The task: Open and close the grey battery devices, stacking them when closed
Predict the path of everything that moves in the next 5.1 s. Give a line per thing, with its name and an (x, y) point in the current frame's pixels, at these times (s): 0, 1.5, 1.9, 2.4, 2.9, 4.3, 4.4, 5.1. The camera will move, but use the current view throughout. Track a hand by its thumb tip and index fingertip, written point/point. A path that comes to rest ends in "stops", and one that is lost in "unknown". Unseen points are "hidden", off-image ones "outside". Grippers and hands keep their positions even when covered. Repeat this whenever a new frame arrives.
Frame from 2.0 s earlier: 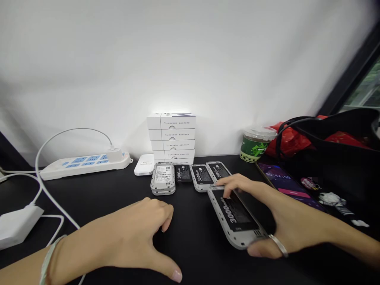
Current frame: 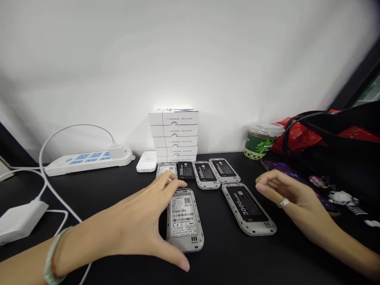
grey battery device: (184, 219) (186, 222) (186, 220) (185, 215) (185, 215) (224, 218) stops
grey battery device: (166, 170) (166, 170) (166, 170) (166, 170) (166, 170) (164, 177) (164, 178) (185, 217)
black 3000mAh battery: (185, 169) (184, 211) (185, 210) (185, 206) (187, 212) (221, 211) stops
left hand: (187, 268)/(184, 188) (179, 262)/(156, 225) (182, 264)/(157, 224) (185, 256)/(156, 224) (188, 261)/(158, 226) (165, 195)/(166, 163) (167, 198)/(167, 164) (180, 267)/(186, 191)
right hand: (254, 185)/(259, 190) (186, 238)/(179, 191) (190, 235)/(180, 190) (187, 232)/(176, 187) (185, 259)/(173, 208) (251, 163)/(256, 175) (250, 165)/(255, 174) (209, 186)/(205, 174)

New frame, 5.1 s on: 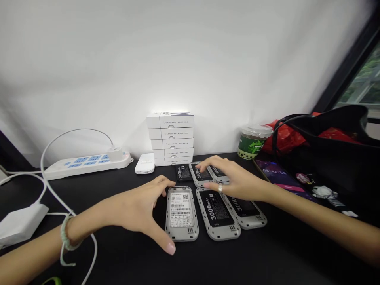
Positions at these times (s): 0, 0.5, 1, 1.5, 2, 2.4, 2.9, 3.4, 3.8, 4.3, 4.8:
grey battery device: (217, 212) (217, 212) (217, 212) (217, 212) (217, 212) (217, 212) (217, 212) (217, 212) (216, 214) (196, 222) (180, 221)
grey battery device: (182, 213) (183, 212) (185, 210) (185, 209) (193, 203) (224, 167) stops
black 3000mAh battery: (216, 207) (216, 207) (216, 207) (216, 207) (216, 207) (216, 207) (216, 207) (216, 207) (216, 209) (194, 217) (179, 212)
black 3000mAh battery: (183, 173) (182, 174) (183, 190) (184, 205) (193, 198) (224, 165) stops
left hand: (178, 259)/(183, 190) (178, 256)/(179, 193) (183, 240)/(169, 166) (183, 243)/(170, 167) (179, 254)/(177, 173) (180, 256)/(179, 184) (178, 249)/(169, 226) (172, 235)/(160, 235) (173, 234)/(163, 235) (202, 272)/(188, 181) (186, 257)/(171, 177)
right hand: (204, 185)/(200, 174) (184, 186)/(176, 163) (185, 210)/(179, 173) (187, 250)/(170, 185) (198, 229)/(181, 166) (228, 180)/(214, 150) (225, 218)/(231, 228) (219, 274)/outside (232, 248)/(216, 207) (206, 272)/(184, 207) (182, 231)/(182, 196)

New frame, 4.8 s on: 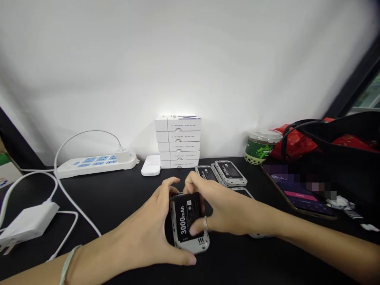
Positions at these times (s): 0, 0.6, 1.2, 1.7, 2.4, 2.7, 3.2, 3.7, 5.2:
grey battery device: (190, 225) (170, 193) (169, 179) (169, 189) stops
grey battery device: (230, 172) (230, 172) (230, 172) (230, 172) (230, 172) (230, 172) (230, 172) (228, 170) (176, 174)
grey battery device: (207, 173) hidden hidden (210, 180) (205, 231) (175, 181) (169, 178) (168, 176) (169, 187)
black 3000mAh battery: (189, 216) (190, 185) (190, 175) (191, 176) (191, 176) (191, 176) (191, 176) (191, 176) hidden
black 3000mAh battery: (230, 169) (230, 169) (230, 169) (230, 169) (230, 169) (230, 169) (230, 169) (228, 168) (198, 161)
black 3000mAh battery: (207, 173) hidden hidden (210, 178) (204, 220) (199, 160) (189, 174) (188, 172) hidden
left hand: (195, 263)/(178, 180) (171, 213)/(171, 172) (171, 194)/(170, 163) (178, 201)/(180, 174) (203, 269)/(203, 196) (179, 200)/(169, 165) (172, 194)/(169, 168) (173, 192)/(171, 160) (178, 189)/(169, 159)
right hand: (190, 236)/(190, 199) (185, 200)/(179, 180) (185, 184)/(182, 176) (213, 203)/(209, 171) (203, 250)/(202, 201) (197, 165)/(202, 151) (186, 184)/(182, 171) (226, 190)/(214, 155) (195, 160)/(199, 155)

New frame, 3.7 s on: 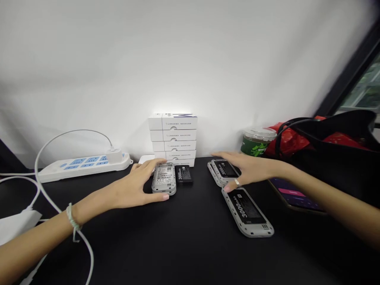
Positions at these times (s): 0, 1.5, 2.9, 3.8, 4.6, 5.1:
grey battery device: (248, 211) (248, 211) (248, 211) (248, 211) (248, 211) (225, 227)
grey battery device: (226, 169) (172, 176) (165, 184) stops
grey battery device: (164, 177) (165, 189) stops
grey battery device: (217, 178) (217, 178) (209, 202) (181, 187) (166, 169) (167, 170)
black 3000mAh battery: (246, 207) (246, 207) (246, 207) (246, 207) (246, 207) (225, 221)
black 3000mAh battery: (226, 168) (195, 162) (184, 170) hidden hidden hidden
black 3000mAh battery: hidden hidden (210, 201) (191, 163) (185, 169) (185, 169)
left hand: (169, 194)/(167, 160) (174, 191)/(164, 160) (183, 222)/(183, 195) (176, 209)/(162, 174) (165, 184)/(151, 166) (189, 264)/(187, 229)
right hand: (224, 190)/(211, 155) (191, 160)/(196, 154) (202, 230)/(199, 192) (196, 166)/(204, 149) (189, 175)/(195, 164) (240, 271)/(214, 204)

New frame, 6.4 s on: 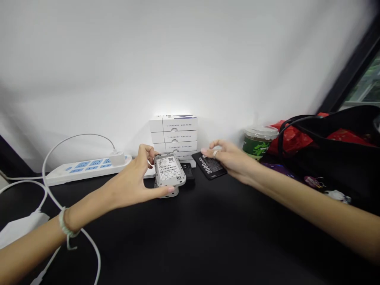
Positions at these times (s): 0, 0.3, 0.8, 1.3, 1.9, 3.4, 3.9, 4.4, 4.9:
grey battery device: (169, 171) (167, 168) (168, 166) (168, 166) (168, 166) (199, 228) stops
black 3000mAh battery: (209, 165) (189, 174) (186, 169) (186, 169) (186, 169) (186, 169) (192, 173) (196, 211) (197, 223)
left hand: (173, 186)/(152, 163) (169, 180)/(156, 165) (165, 226)/(148, 228) (168, 256)/(153, 249) (161, 174)/(151, 164) (195, 273)/(183, 193) (194, 273)/(182, 194) (195, 269)/(178, 182) (195, 267)/(179, 186)
right hand: (198, 151)/(207, 148) (186, 166)/(197, 161) (200, 174)/(213, 180) (207, 204)/(223, 208) (205, 196)/(222, 204) (196, 195)/(208, 199) (192, 171)/(194, 165) (195, 214)/(192, 195) (210, 279)/(181, 205)

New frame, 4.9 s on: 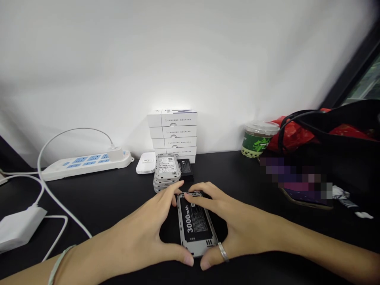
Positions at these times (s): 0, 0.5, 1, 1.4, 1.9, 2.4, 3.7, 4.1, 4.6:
grey battery device: (197, 223) (213, 191) (206, 174) (207, 178) stops
grey battery device: (167, 167) (167, 167) (167, 167) (167, 167) (168, 168) (183, 180) (194, 228) stops
black 3000mAh battery: (195, 218) (213, 187) (205, 171) stops
black 3000mAh battery: (185, 166) (185, 166) (185, 166) (185, 166) hidden hidden (185, 168) (185, 168) (189, 173)
left hand: (193, 260)/(178, 182) (166, 244)/(151, 230) (159, 241)/(146, 232) (157, 242)/(147, 232) (159, 241)/(147, 233) (157, 243)/(148, 235) (189, 276)/(182, 209) (191, 273)/(183, 204) (189, 271)/(182, 213)
right hand: (208, 272)/(180, 200) (222, 217)/(211, 178) (209, 192)/(209, 170) (206, 183)/(208, 162) (169, 187)/(168, 155) (183, 208)/(184, 163) (187, 181)/(180, 163) (187, 181)/(180, 157) (194, 188)/(192, 162)

